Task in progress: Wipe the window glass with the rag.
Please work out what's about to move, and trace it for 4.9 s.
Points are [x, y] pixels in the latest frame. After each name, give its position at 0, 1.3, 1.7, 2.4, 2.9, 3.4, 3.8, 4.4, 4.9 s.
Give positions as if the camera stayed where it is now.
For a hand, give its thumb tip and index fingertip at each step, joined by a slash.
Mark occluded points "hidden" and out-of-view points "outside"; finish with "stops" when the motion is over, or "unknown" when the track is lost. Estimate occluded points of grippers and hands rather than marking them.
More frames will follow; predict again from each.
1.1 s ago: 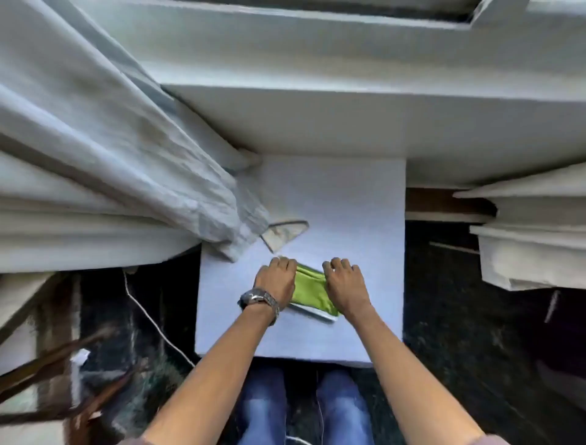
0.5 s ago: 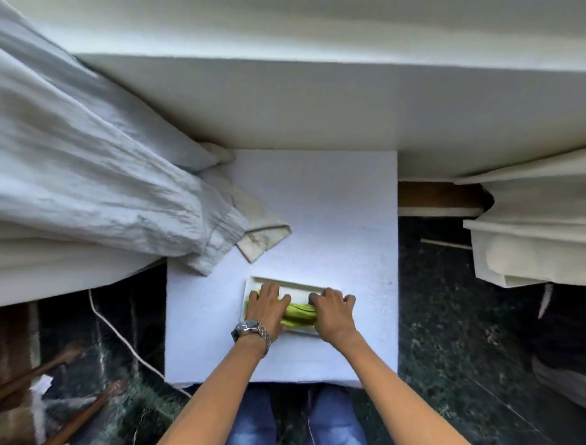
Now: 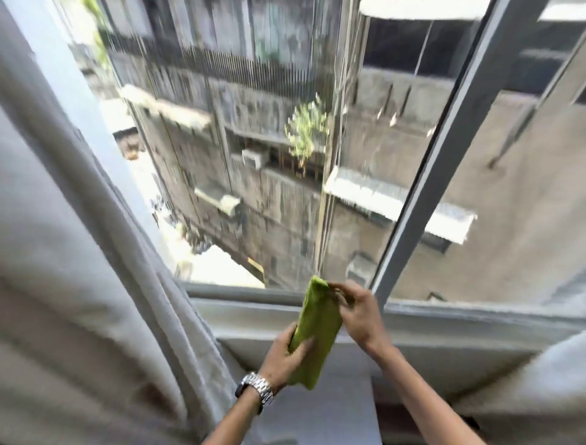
green folded rag: [317, 330] outside outside outside outside outside [315, 32] outside outside
left hand: [314, 343]/[310, 339] outside outside outside outside outside outside outside outside
right hand: [336, 300]/[324, 288] outside outside outside outside outside [264, 30]/outside outside outside

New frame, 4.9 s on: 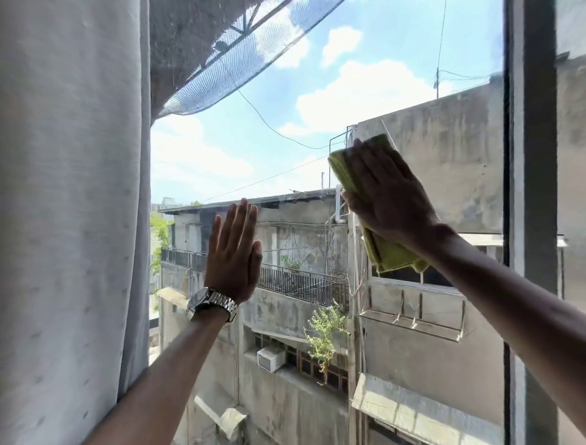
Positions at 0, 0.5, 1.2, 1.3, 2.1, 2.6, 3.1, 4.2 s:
green folded rag: [379, 204] [327, 279] [338, 249] [343, 278] [322, 212] [351, 311] [340, 235] [323, 258]
left hand: [255, 241]/[250, 208] [251, 242]/[246, 209] [252, 242]/[246, 209] [252, 242]/[246, 209] [253, 243]/[239, 208] [250, 243]/[240, 209] [251, 242]/[239, 207] [251, 244]/[244, 224]
right hand: [349, 189]/[355, 152] [290, 272]/[284, 236] [302, 238]/[316, 198] [307, 274]/[310, 232] [295, 185]/[314, 155] [332, 292]/[334, 258] [318, 210]/[338, 178] [298, 239]/[314, 203]

